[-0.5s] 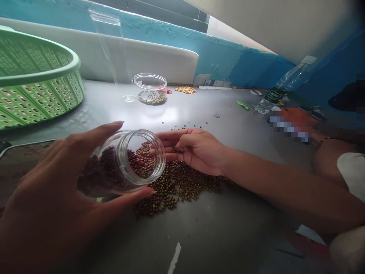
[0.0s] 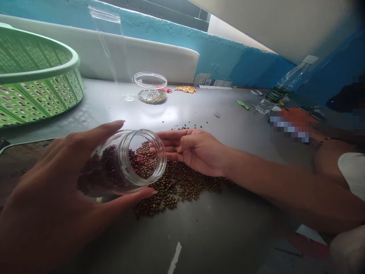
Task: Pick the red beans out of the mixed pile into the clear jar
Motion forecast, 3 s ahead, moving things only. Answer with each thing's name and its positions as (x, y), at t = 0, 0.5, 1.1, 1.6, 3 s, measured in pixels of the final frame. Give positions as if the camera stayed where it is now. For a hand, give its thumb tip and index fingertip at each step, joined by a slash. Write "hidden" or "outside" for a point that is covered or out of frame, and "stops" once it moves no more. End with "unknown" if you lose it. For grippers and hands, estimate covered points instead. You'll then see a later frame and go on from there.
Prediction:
clear jar with red beans: hidden (144, 168) (153, 163) (153, 160) (154, 160)
right hand: (179, 153)/(157, 137) (186, 130)/(173, 104) (188, 129)/(177, 97) (187, 134)/(177, 90) (184, 134)/(175, 94)

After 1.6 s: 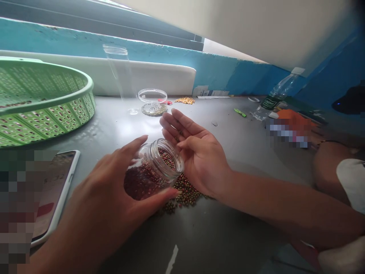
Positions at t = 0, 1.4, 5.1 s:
clear jar with red beans: (153, 169) (154, 168) (137, 181)
left hand: (168, 186)/(146, 139) (169, 186)/(146, 139) (147, 199)/(140, 155)
right hand: (181, 146)/(172, 109) (179, 146)/(171, 112) (154, 210)/(159, 185)

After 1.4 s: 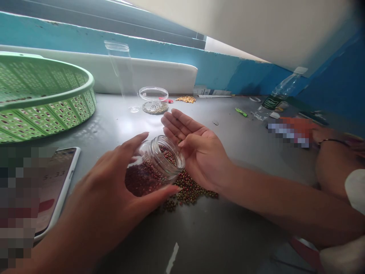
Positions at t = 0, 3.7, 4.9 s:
clear jar with red beans: (155, 166) (137, 179) (121, 156)
left hand: (170, 183)/(147, 136) (147, 196)/(140, 153) (142, 181)/(110, 129)
right hand: (180, 144)/(172, 110) (155, 207)/(159, 183) (178, 197)/(169, 202)

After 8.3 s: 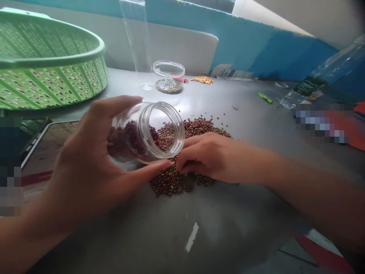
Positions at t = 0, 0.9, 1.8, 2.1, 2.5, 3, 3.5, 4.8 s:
clear jar with red beans: (145, 135) (149, 136) (145, 134) (142, 132) (145, 135) (141, 132) (134, 125) (139, 130)
left hand: (165, 161)/(135, 99) (166, 162)/(143, 105) (165, 161)/(138, 103) (164, 157)/(134, 102) (160, 157)/(138, 104) (162, 154)/(136, 99) (156, 149)/(122, 91) (158, 153)/(134, 99)
right hand: (186, 170)/(183, 176) (184, 158)/(176, 162) (180, 162)/(177, 163) (182, 142)/(175, 142) (194, 108)/(185, 112) (209, 99)/(159, 100) (181, 162)/(170, 146) (184, 124)/(177, 132)

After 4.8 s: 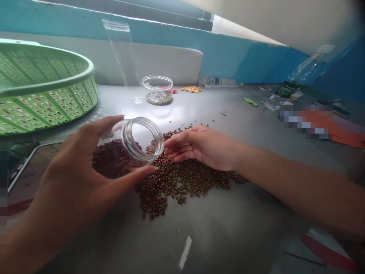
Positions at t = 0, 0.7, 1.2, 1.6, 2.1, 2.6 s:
clear jar with red beans: (128, 147) (132, 151) (127, 147) (123, 143) (118, 138) (121, 143)
right hand: (172, 137)/(166, 145) (184, 98)/(146, 96) unknown

